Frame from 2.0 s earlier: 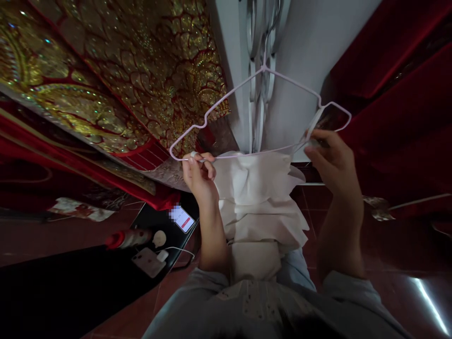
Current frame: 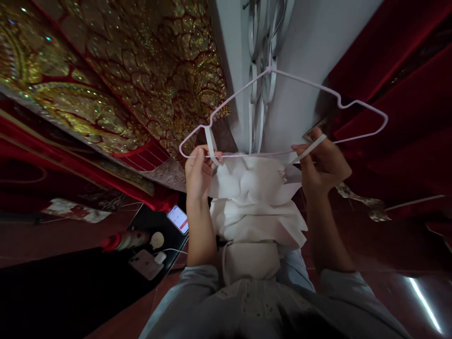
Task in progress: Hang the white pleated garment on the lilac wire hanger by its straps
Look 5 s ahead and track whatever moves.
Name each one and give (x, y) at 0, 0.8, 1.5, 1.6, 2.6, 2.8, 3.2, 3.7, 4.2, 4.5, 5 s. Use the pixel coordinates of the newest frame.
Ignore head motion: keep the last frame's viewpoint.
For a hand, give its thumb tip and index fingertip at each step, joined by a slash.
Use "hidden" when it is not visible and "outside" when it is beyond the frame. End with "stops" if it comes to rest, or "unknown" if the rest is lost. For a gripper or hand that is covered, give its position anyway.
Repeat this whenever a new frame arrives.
lilac wire hanger: (274, 115) (255, 118) (264, 115) (266, 114) (262, 114) (260, 114) (262, 114) (264, 114) (263, 115) (263, 116) (258, 114)
left hand: (202, 140)/(208, 149) (183, 140)/(192, 140) (195, 140)/(202, 146) (200, 144)/(206, 150) (194, 153)/(201, 154) (192, 152)/(197, 157) (191, 151)/(196, 158) (196, 154)/(199, 156) (189, 140)/(182, 128) (198, 124)/(195, 124) (202, 145)/(199, 151)
right hand: (302, 150)/(312, 134) (316, 135)/(329, 124) (308, 153)/(320, 141) (276, 169)/(279, 151) (287, 162)/(296, 142) (302, 147)/(302, 137) (362, 132)/(376, 120) (285, 160)/(284, 139) (286, 162)/(289, 141) (290, 163)/(290, 143) (342, 149)/(347, 133)

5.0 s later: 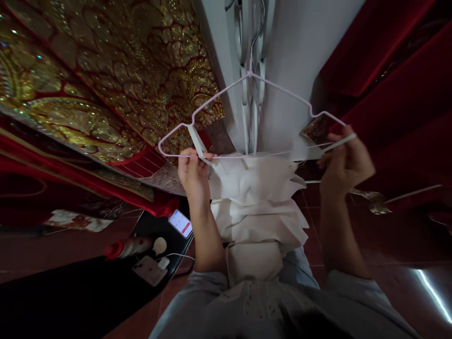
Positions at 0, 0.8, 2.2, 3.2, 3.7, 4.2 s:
lilac wire hanger: (251, 117) (250, 116) (248, 116) (256, 116) (263, 114) (263, 114)
left hand: (197, 150)/(195, 156) (195, 155)/(195, 159) (191, 153)/(197, 162) (204, 155)/(207, 163) (170, 158)/(166, 153) (191, 128)/(187, 128)
right hand: (335, 146)/(339, 130) (283, 166)/(284, 150) (298, 148)/(292, 148) (278, 161)/(283, 141) (276, 159)/(288, 130) (274, 163)/(287, 134)

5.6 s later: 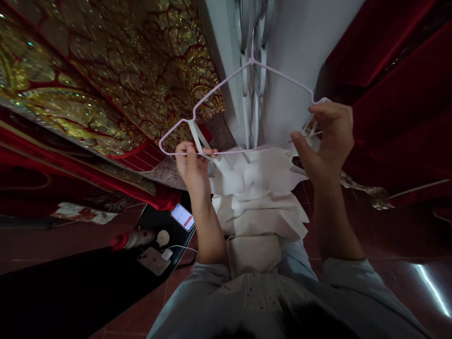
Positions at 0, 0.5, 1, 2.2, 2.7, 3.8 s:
left hand: (187, 141)/(190, 148) (194, 143)/(192, 149) (207, 154)/(213, 162) (199, 137)/(205, 155) (209, 147)/(213, 151) (191, 142)/(199, 147)
right hand: (295, 134)/(309, 112) (282, 142)/(282, 133) (256, 159)/(249, 147) (326, 119)/(343, 87) (274, 153)/(275, 141) (307, 146)/(320, 128)

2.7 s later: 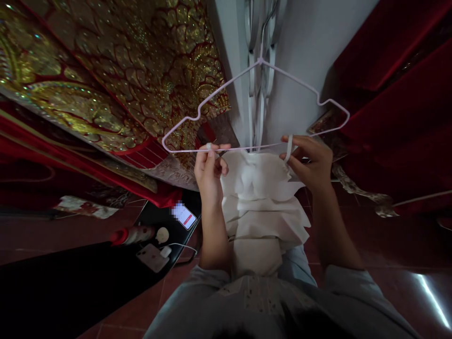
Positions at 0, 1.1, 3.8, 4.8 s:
left hand: (213, 147)/(216, 151) (195, 140)/(202, 147) (200, 151)/(199, 148) (199, 151)/(199, 153)
right hand: (279, 155)/(280, 143) (313, 149)/(328, 132) (283, 155)/(286, 141) (304, 154)/(324, 129)

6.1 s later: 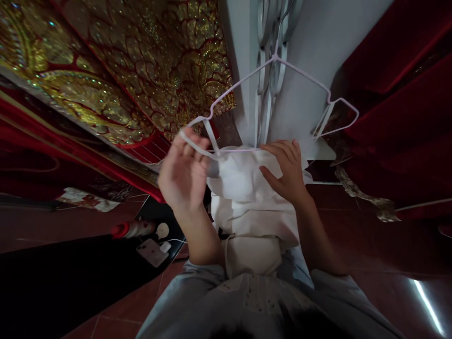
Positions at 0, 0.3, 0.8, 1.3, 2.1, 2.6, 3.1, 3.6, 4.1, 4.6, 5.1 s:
left hand: (171, 143)/(188, 134) (184, 147)/(188, 141) (194, 144)/(204, 153) (201, 144)/(210, 152) (209, 124)/(207, 131) (193, 135)/(199, 146) (198, 137)/(204, 148) (193, 143)/(205, 145) (198, 143)/(205, 153) (192, 141)/(199, 156) (195, 151)/(202, 152)
right hand: (260, 167)/(258, 149) (262, 169)/(257, 152) (311, 137)/(303, 131) (317, 151)/(322, 141) (283, 165)/(290, 148) (341, 143)/(366, 125) (303, 149)/(305, 129) (268, 165)/(267, 147) (297, 157)/(301, 138) (341, 119)/(370, 90) (285, 157)/(291, 136)

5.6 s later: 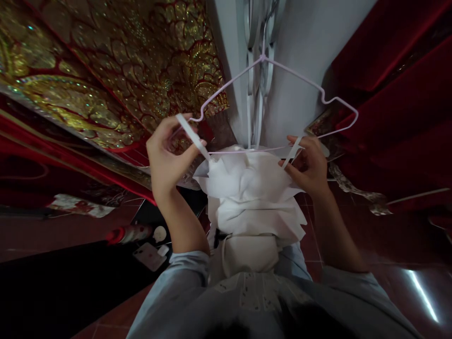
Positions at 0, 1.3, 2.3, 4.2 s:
lilac wire hanger: (263, 107) (263, 107) (249, 106) (261, 107)
left hand: (197, 130)/(186, 120) (189, 136)/(184, 145) (186, 141)/(197, 147) (178, 139)/(189, 148)
right hand: (276, 163)/(285, 140) (292, 152)/(296, 134) (296, 147)/(308, 130) (308, 149)/(320, 137)

